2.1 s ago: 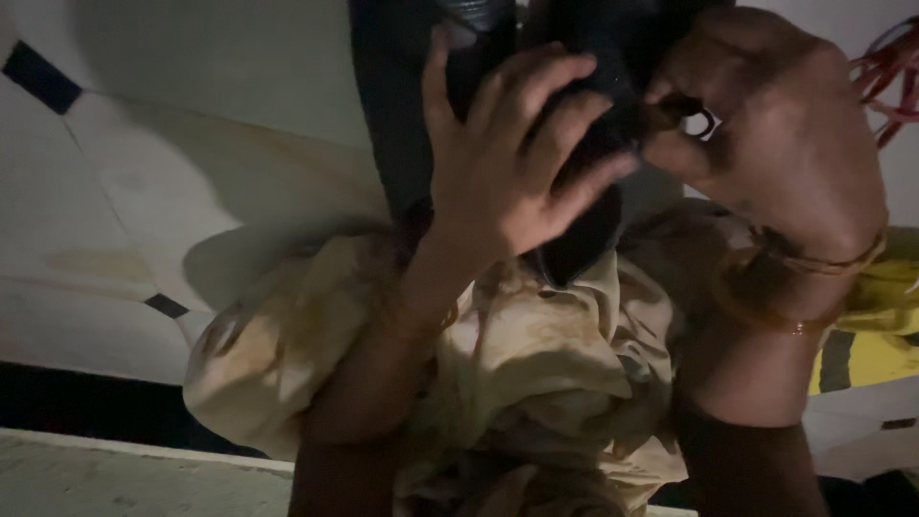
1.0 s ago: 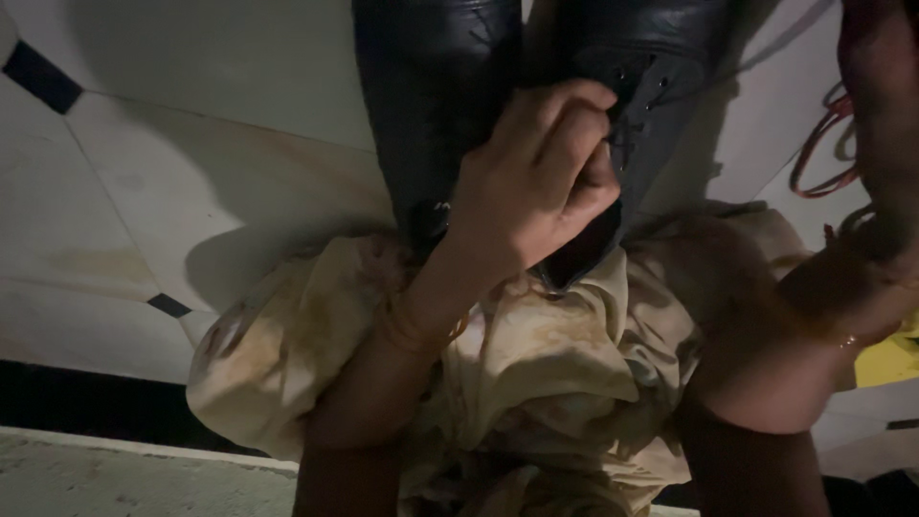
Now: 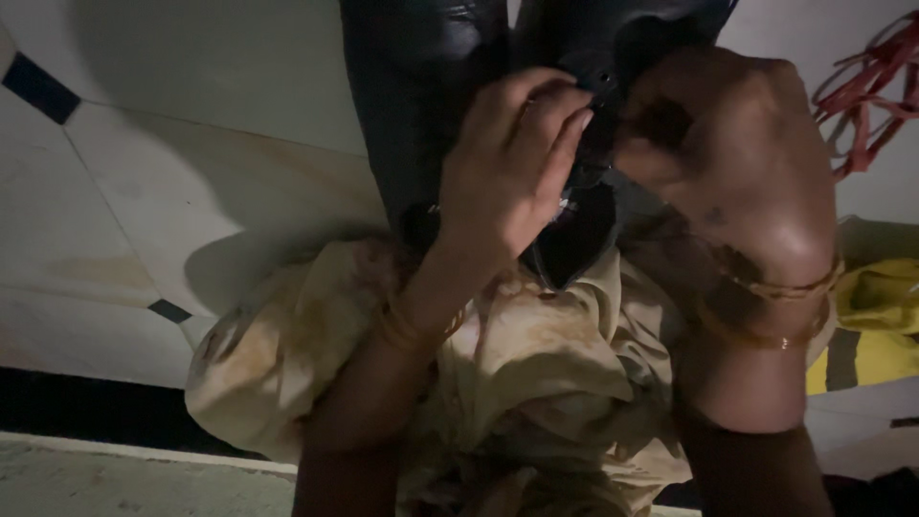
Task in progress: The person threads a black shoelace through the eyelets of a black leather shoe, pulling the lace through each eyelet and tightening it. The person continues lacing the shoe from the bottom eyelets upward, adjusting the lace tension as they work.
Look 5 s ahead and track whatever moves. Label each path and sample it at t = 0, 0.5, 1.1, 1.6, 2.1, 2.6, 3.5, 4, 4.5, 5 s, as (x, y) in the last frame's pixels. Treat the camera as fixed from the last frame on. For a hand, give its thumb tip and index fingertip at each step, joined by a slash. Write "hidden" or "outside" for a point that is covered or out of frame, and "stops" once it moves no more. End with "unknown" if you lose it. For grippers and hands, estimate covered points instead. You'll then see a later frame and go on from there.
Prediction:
black shoelace: (610, 146) (627, 136) (612, 158) (659, 138) (673, 149) (646, 158) (720, 130) (659, 133) (640, 134) (608, 137)
left hand: (583, 114)/(576, 93) (578, 129)/(602, 97) (609, 184)/(590, 122) (584, 174)/(580, 133) (582, 186)/(578, 119) (587, 169)/(580, 83) (587, 181)/(585, 104) (579, 169)/(626, 105) (586, 175)/(613, 131) (599, 159)/(588, 101)
right hand: (631, 130)/(648, 108) (636, 124)/(652, 98) (623, 152)/(640, 116) (691, 126)/(705, 109) (694, 157)/(697, 143) (669, 151)/(682, 126) (737, 129)/(742, 123) (682, 112)/(685, 78) (652, 108)/(654, 80) (621, 135)/(633, 112)

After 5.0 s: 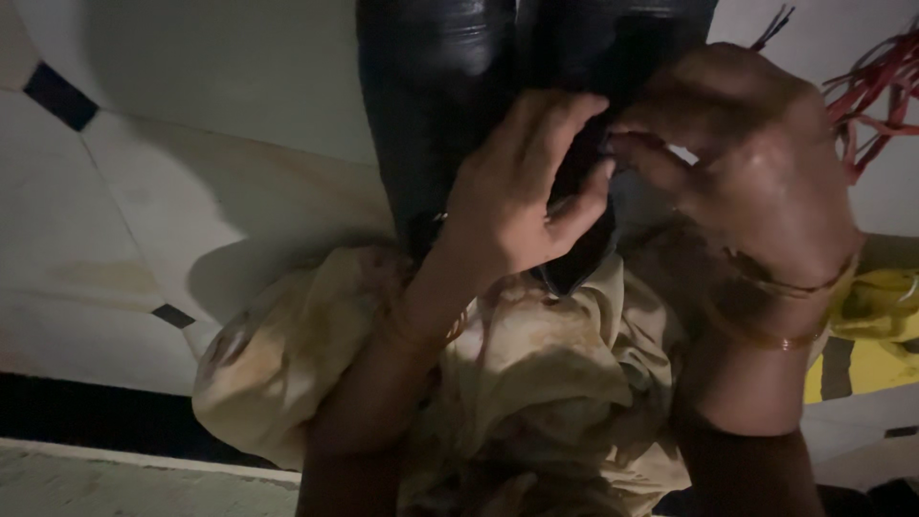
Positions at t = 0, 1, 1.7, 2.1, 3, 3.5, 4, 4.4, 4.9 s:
black shoelace: (610, 144) (747, 60) (654, 151) (609, 149) (630, 143) (625, 137) (649, 130) (641, 147) (664, 132)
left hand: (601, 165)/(592, 108) (581, 154)/(575, 103) (595, 150)/(584, 136) (600, 169)/(589, 136) (583, 136)/(589, 124) (584, 135)/(587, 126) (571, 159)/(583, 147) (566, 124)/(511, 61) (570, 112)/(575, 83)
right hand: (623, 142)/(636, 119) (604, 142)/(612, 121) (638, 136)/(658, 105) (630, 157)/(641, 129) (659, 121)/(665, 95) (664, 139)/(652, 105) (673, 102)/(674, 81) (653, 128)/(652, 100) (685, 140)/(695, 99)

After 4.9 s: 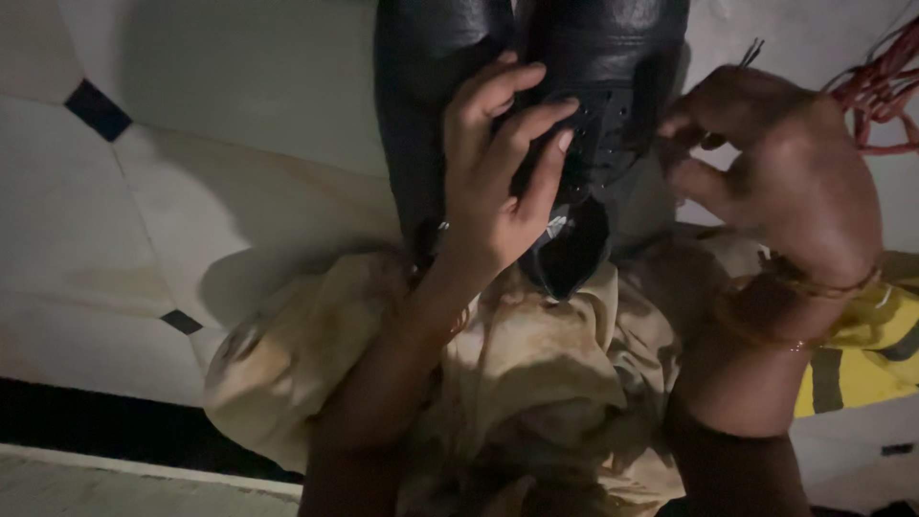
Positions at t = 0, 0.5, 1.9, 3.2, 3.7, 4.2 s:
black shoelace: (643, 151) (667, 129) (632, 157) (677, 124) stops
black leather shoe: (596, 103) (591, 128) (597, 121) (598, 111) stops
left hand: (561, 133)/(564, 107) (540, 142)/(556, 119) (566, 151)/(551, 150) (562, 172)/(582, 136) (569, 183)/(578, 149) (565, 161)/(565, 154)
right hand: (662, 157)/(668, 122) (681, 142)/(678, 127) (646, 174)/(638, 144) (730, 106)/(738, 100) (749, 97)/(757, 85) (742, 79)/(757, 65)

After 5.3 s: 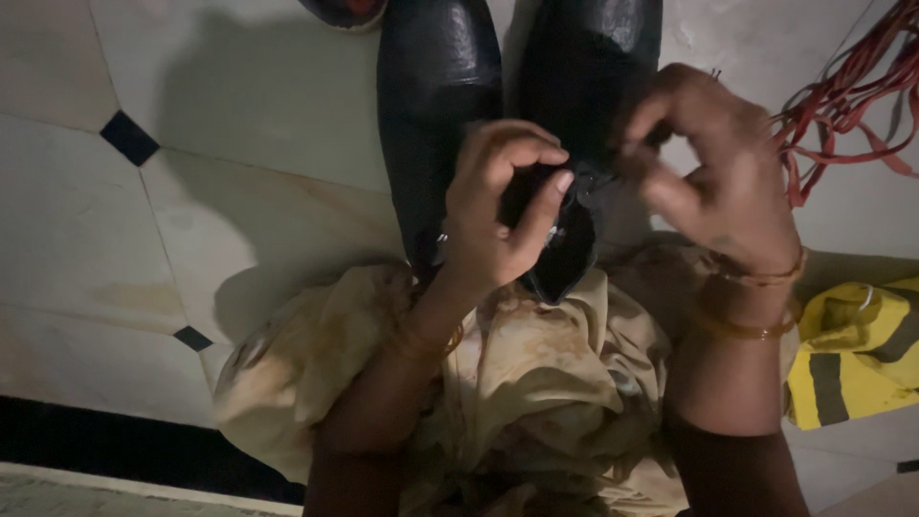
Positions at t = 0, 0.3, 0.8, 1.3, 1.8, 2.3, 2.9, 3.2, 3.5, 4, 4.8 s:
black shoelace: (606, 180) (592, 172) (610, 159) (609, 163) (590, 166) (570, 176) (601, 162) (634, 141) (663, 119) (636, 175) (620, 176)
left hand: (565, 177)/(554, 159) (581, 184)/(563, 169) (555, 161)/(550, 157) (550, 160)/(544, 156) (541, 162)/(542, 152) (532, 152)/(493, 122) (542, 157)/(530, 147) (591, 191)/(585, 169) (637, 255)/(630, 233) (586, 191)/(580, 161) (551, 172)/(545, 159)
right hand: (629, 136)/(631, 135) (620, 157)/(624, 137) (632, 160)/(622, 144) (642, 163)/(630, 140) (612, 168)/(604, 149) (597, 177)/(589, 156) (624, 174)/(622, 153) (675, 152)/(680, 137) (606, 203)/(594, 174) (689, 194)/(687, 173) (633, 167)/(617, 145)

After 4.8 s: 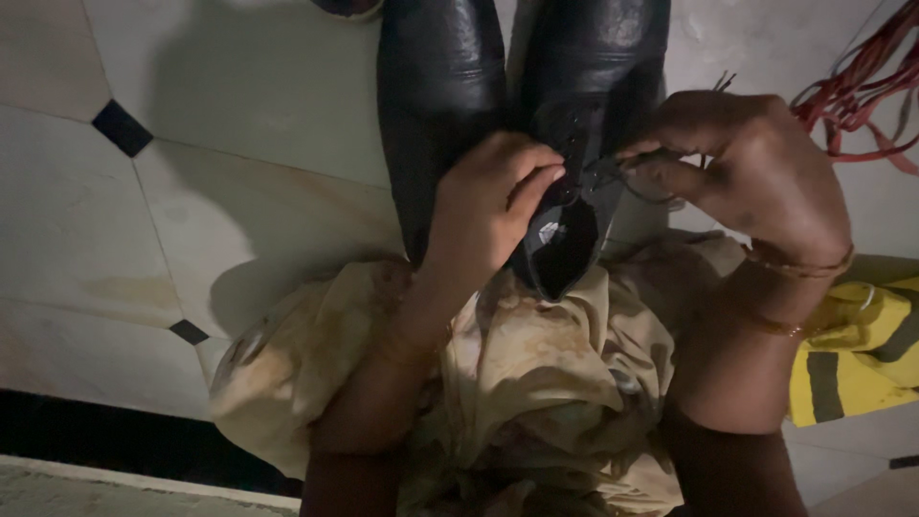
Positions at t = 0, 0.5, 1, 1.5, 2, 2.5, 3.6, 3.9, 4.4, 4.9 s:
black shoelace: (632, 175) (636, 173) (656, 166) (662, 137) (626, 185) (645, 177) (612, 186) (602, 190) (663, 172) (706, 177)
left hand: (561, 169)/(555, 156) (570, 164)/(554, 159) (591, 197)/(583, 174) (547, 191)/(550, 186) (566, 200)/(522, 136) (556, 182)/(555, 168) (516, 187)/(524, 174) (474, 166)/(465, 127) (543, 146)/(536, 106) (557, 198)/(566, 168)
right hand: (646, 165)/(630, 143) (640, 170)/(645, 146) (691, 142)/(699, 129) (701, 94)/(711, 88) (649, 228)/(664, 207) (741, 199)/(740, 163) (643, 172)/(656, 140) (638, 196)/(644, 173) (681, 170)/(691, 156) (819, 209)/(798, 193)

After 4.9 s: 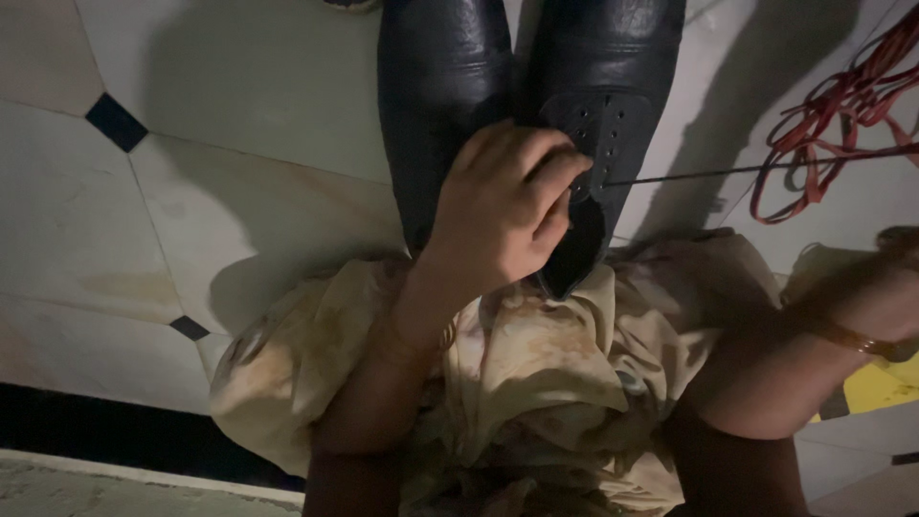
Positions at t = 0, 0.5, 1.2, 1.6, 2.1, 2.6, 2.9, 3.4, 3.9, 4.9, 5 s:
black shoelace: (718, 172) (696, 49) (633, 249) (698, 202) (636, 197) (597, 218) (545, 280) (559, 282) (669, 241) (569, 279) (532, 288)
black leather shoe: (600, 115) (591, 122) (591, 122) (570, 190) (536, 206) (516, 454) stops
left hand: (566, 193)/(575, 162) (461, 186)/(467, 169) (542, 321)/(546, 320) (596, 277)/(587, 262) (539, 280)/(539, 274) (557, 255)/(572, 248) (546, 254)/(561, 237) (404, 240)/(427, 207) (372, 203)/(385, 181) (535, 271)/(535, 265) (539, 265)/(536, 263)
right hand: (836, 206)/(814, 190) (834, 103)/(824, 91) (580, 250)/(555, 194) (807, 195)/(773, 213) (642, 214)/(635, 207) (573, 257)/(564, 261) (536, 319)/(531, 311) (624, 297)/(617, 293) (847, 229)/(846, 199) (649, 309)/(632, 289) (543, 325)/(528, 309)

